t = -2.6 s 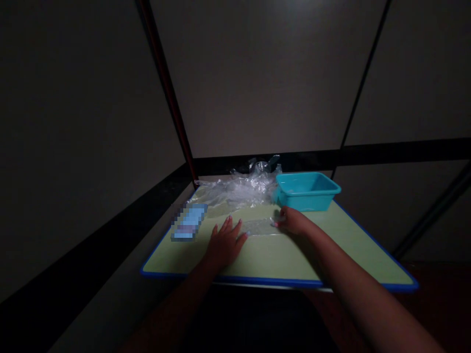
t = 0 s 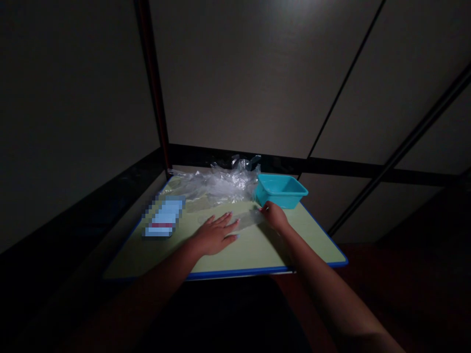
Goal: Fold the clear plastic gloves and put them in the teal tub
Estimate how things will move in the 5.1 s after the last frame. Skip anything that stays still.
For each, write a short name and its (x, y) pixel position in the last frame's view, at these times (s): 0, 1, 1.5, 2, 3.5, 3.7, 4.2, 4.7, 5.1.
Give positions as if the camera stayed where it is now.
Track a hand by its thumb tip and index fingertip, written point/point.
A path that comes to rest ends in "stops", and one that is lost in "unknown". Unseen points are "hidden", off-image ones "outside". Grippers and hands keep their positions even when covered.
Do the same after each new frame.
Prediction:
clear plastic glove: (246, 219) (236, 213) (219, 208) (209, 212) (215, 219) (213, 220) (213, 221) (213, 226) (209, 225)
left hand: (236, 237)/(240, 222) (240, 242)/(236, 219) (241, 244)/(235, 222) (241, 243)/(237, 226) (240, 251)/(236, 219) (239, 251)/(236, 217) (208, 210)/(209, 218) (210, 223)/(204, 224) (206, 218)/(203, 219)
right hand: (259, 209)/(262, 211) (242, 195)/(247, 196) (217, 197)/(222, 197) (205, 210)/(210, 204) (232, 228)/(227, 209) stops

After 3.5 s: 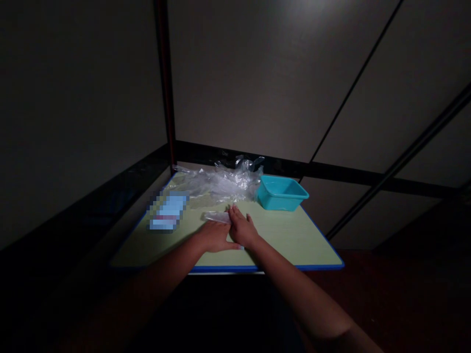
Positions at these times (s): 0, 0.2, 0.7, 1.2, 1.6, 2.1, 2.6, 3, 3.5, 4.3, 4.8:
clear plastic glove: (217, 217) (215, 217) (215, 218) (215, 223) (211, 222) (209, 222) (207, 227) (211, 227) (217, 226) (219, 225) (224, 220)
left hand: (240, 249)/(237, 218) (239, 248)/(238, 216) (211, 207)/(211, 215) (213, 220)/(207, 221) (208, 215)/(205, 215) (205, 211)/(204, 209) (200, 250)/(201, 233) (212, 233)/(208, 216) (213, 235)/(209, 220) (214, 236)/(210, 220) (210, 223)/(213, 222)

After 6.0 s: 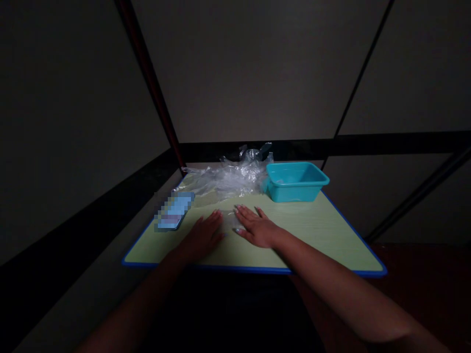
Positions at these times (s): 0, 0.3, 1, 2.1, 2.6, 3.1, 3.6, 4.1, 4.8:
left hand: (221, 235)/(224, 218) (213, 226)/(210, 222) (218, 214)/(225, 210) (211, 237)/(219, 238) (217, 231)/(225, 229) (217, 211)/(225, 223) (224, 217)/(228, 213) (223, 219)/(226, 212) (230, 227)/(230, 210)
right hand: (237, 232)/(233, 211) (235, 237)/(233, 214) (239, 242)/(231, 241) (235, 244)/(225, 241) (236, 241)/(224, 230) (239, 236)/(233, 234) (240, 234)/(234, 232) (238, 241)/(228, 222) (234, 255)/(228, 221)

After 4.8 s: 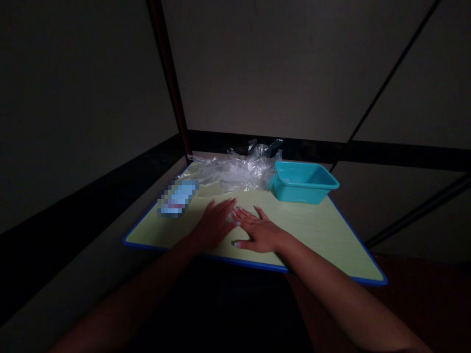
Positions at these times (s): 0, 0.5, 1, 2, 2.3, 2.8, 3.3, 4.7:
left hand: (233, 220)/(235, 203) (242, 232)/(240, 214) (237, 226)/(236, 212) (237, 219)/(239, 205) (226, 210)/(224, 196) (229, 213)/(229, 202) (231, 217)/(233, 205) (228, 215)/(234, 203)
right hand: (235, 247)/(231, 213) (236, 247)/(235, 212) (243, 249)/(237, 222) (241, 254)/(236, 221) stops

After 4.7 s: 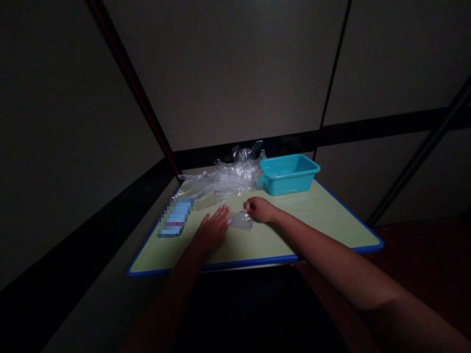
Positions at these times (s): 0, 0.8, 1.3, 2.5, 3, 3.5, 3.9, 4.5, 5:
left hand: (227, 222)/(230, 210) (227, 223)/(230, 211) (227, 223)/(232, 211) (232, 228)/(238, 214) (229, 225)/(236, 212) (228, 225)/(237, 211) (229, 226)/(238, 214) (236, 240)/(234, 233) (232, 231)/(234, 233)
right hand: (247, 211)/(247, 212) (238, 225)/(231, 211) (239, 230)/(226, 210) (256, 241)/(248, 243) (251, 247)/(238, 244) (254, 242)/(244, 239) (252, 243)/(247, 248) (250, 239)/(257, 248) (248, 230)/(248, 234)

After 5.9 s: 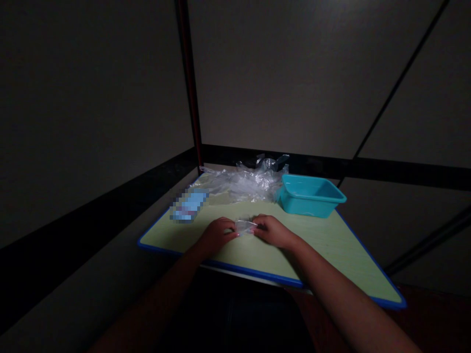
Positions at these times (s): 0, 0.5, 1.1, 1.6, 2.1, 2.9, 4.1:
left hand: (237, 233)/(237, 234) (239, 227)/(239, 225) (236, 226)/(237, 214) (235, 225)/(237, 214) (237, 226)/(236, 213) (233, 225)/(236, 222) (234, 226)/(237, 228)
right hand: (251, 231)/(254, 234) (253, 226)/(247, 217) (253, 229)/(247, 214) (251, 233)/(249, 226) (253, 226)/(256, 232) (252, 225)/(255, 230) (238, 239)/(235, 218)

